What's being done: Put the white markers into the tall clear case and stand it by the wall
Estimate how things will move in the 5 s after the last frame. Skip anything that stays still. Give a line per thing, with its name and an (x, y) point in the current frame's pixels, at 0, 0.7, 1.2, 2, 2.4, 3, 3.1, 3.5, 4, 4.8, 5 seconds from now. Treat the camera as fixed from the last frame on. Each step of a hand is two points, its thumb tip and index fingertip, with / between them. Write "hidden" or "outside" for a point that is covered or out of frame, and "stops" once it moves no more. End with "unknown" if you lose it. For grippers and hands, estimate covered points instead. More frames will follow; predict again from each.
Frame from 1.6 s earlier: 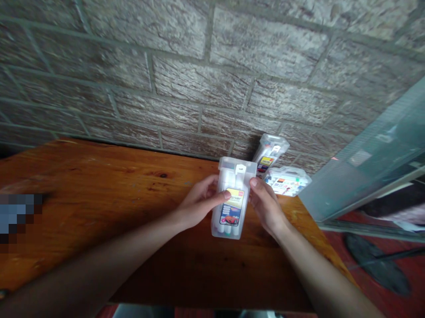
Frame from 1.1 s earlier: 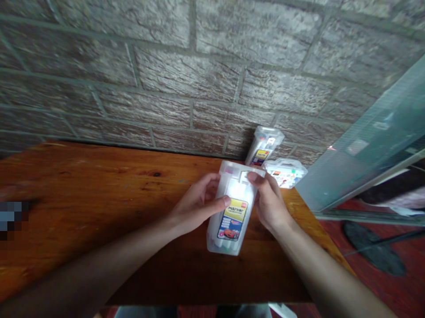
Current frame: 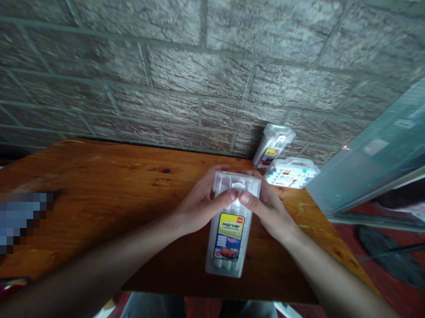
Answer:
tall clear plastic marker case: (231, 224) (236, 201) (241, 188) (233, 172) (231, 173) (237, 171) (237, 169) (238, 168) (229, 168) (234, 166) (234, 165)
left hand: (241, 190)/(233, 171) (224, 173)/(240, 184) (235, 190)/(242, 187) (221, 166)/(234, 169) (228, 174)/(234, 165) (234, 186)/(234, 171) (234, 185)/(235, 172) (228, 175)/(233, 166) (233, 181)/(231, 167) (232, 182)/(232, 164) (230, 180)/(230, 163)
right hand: (239, 193)/(237, 179) (255, 169)/(246, 167) (265, 161)/(252, 163) (246, 179)/(241, 158) (243, 180)/(238, 164) (234, 191)/(235, 170) (235, 189)/(234, 168) (242, 186)/(234, 171) (236, 189)/(233, 170) (236, 185)/(231, 168) (236, 184)/(230, 168)

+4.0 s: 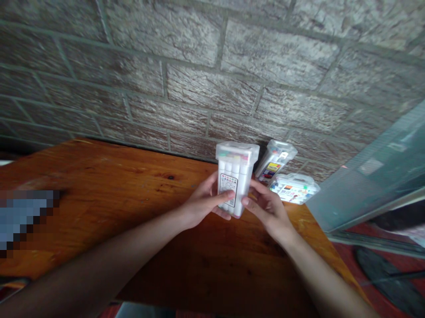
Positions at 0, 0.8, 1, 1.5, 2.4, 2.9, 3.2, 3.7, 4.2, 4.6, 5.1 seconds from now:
tall clear plastic marker case: (234, 179) (239, 178) (239, 177) (238, 175) (236, 176) (236, 176) (237, 176) (239, 184) (239, 187) (237, 183) (235, 179)
left hand: (239, 193)/(235, 178) (237, 194)/(237, 176) (235, 192)/(235, 175) (231, 182)/(237, 176) (227, 178)/(232, 171) (228, 178)/(232, 174) (231, 182)/(232, 175) (238, 195)/(236, 184) (237, 195)/(240, 180) (234, 191)/(236, 180) (230, 186)/(229, 176)
right hand: (241, 201)/(239, 182) (241, 197)/(236, 179) (242, 196)/(236, 179) (244, 196)/(243, 175) (237, 201)/(241, 175) (246, 194)/(242, 175) (238, 199)/(240, 177) (231, 204)/(240, 184) (237, 205)/(238, 184) (240, 199)/(238, 176) (238, 201)/(236, 177)

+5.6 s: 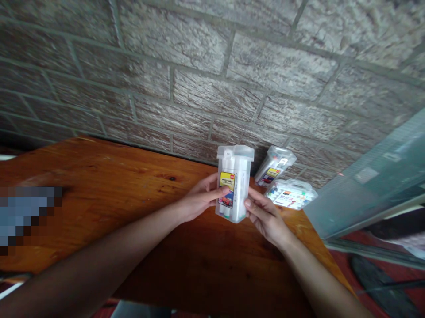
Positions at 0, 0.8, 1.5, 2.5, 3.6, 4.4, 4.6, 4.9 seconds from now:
tall clear plastic marker case: (234, 184) (240, 186) (248, 196) (248, 203) (248, 204) (248, 200) stops
left hand: (233, 189)/(235, 181) (238, 207)/(232, 182) (238, 210)/(233, 187) (239, 214)/(234, 190) (238, 211)/(235, 190) stops
right hand: (244, 202)/(235, 185) (236, 212)/(237, 191) (259, 197)/(254, 186) (256, 197)/(249, 190) (256, 195)/(252, 193) (263, 191)/(258, 190) (261, 190)/(260, 192) (265, 190)/(257, 193)

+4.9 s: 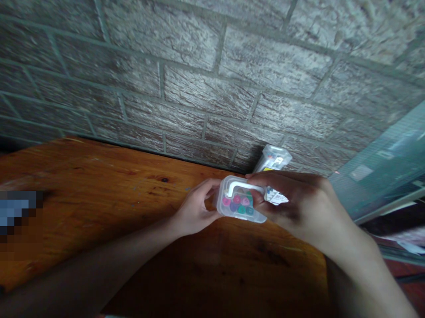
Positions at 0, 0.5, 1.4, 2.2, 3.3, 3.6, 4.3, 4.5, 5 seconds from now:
tall clear plastic marker case: (241, 200) (242, 201) (242, 199) (238, 189) (238, 191) (239, 193) (239, 192) (240, 191) (230, 191)
left hand: (231, 212)/(228, 189) (233, 212)/(230, 190) (233, 212)/(228, 189) (232, 208)/(225, 182) (231, 205)/(225, 183) (229, 205)/(224, 185) (230, 206)/(224, 186) (232, 209)/(224, 186) (232, 201)/(226, 184)
right hand: (258, 191)/(249, 194) (257, 198)/(246, 186) (253, 199)/(252, 198) (255, 205)/(236, 187) (258, 197)/(255, 194) (258, 190)/(250, 186) (250, 180)/(246, 178) (248, 176)/(246, 172) (251, 179)/(239, 170)

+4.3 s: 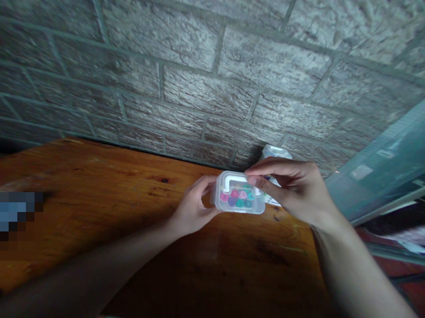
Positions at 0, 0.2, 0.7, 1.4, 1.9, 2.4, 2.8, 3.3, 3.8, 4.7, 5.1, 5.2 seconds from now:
tall clear plastic marker case: (239, 193) (239, 191) (230, 191) (235, 189) (238, 182) (237, 183) (236, 189) (242, 193) (253, 204) (247, 220) (270, 210) (278, 201)
left hand: (230, 206)/(224, 186) (232, 209)/(224, 186) (232, 201)/(226, 184) (230, 180)/(233, 191) (232, 174)/(236, 187) (231, 177)/(236, 189) (235, 201)/(230, 185) (236, 219)/(229, 189) (241, 228)/(238, 198) (260, 212)/(244, 188) (285, 202)/(266, 174) (294, 199)/(275, 169)
right hand: (249, 180)/(245, 179) (248, 177)/(246, 172) (251, 179)/(239, 170) (243, 184)/(231, 186) (249, 174)/(232, 179) (247, 177)/(232, 181) (240, 192)/(234, 184) (260, 204)/(267, 167) (264, 203)/(270, 176) (247, 217)/(258, 179) (293, 185)/(281, 162) (308, 178)/(291, 159)

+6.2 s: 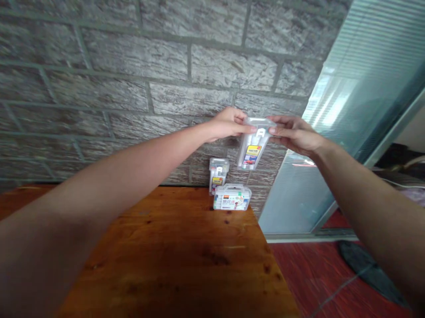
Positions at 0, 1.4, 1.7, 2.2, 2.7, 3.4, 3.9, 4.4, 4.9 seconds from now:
tall clear plastic marker case: (254, 144) (244, 171) (242, 173) (242, 174) (242, 175) (242, 174) (242, 174) (242, 177) (242, 178)
left hand: (258, 133)/(255, 129) (243, 169)/(240, 165) (240, 172)/(238, 167) (237, 165)/(237, 162) (234, 161)/(237, 165) (231, 160)/(237, 166) (231, 160)/(237, 165) (231, 152)/(234, 151) (207, 165)/(213, 161)
right hand: (266, 131)/(266, 121) (252, 167)/(249, 158) (250, 170)/(247, 161) (249, 171)/(246, 162) (246, 180)/(243, 171) (245, 180)/(242, 174) (245, 180)/(243, 175) (244, 185)/(241, 179) (245, 186)/(241, 179)

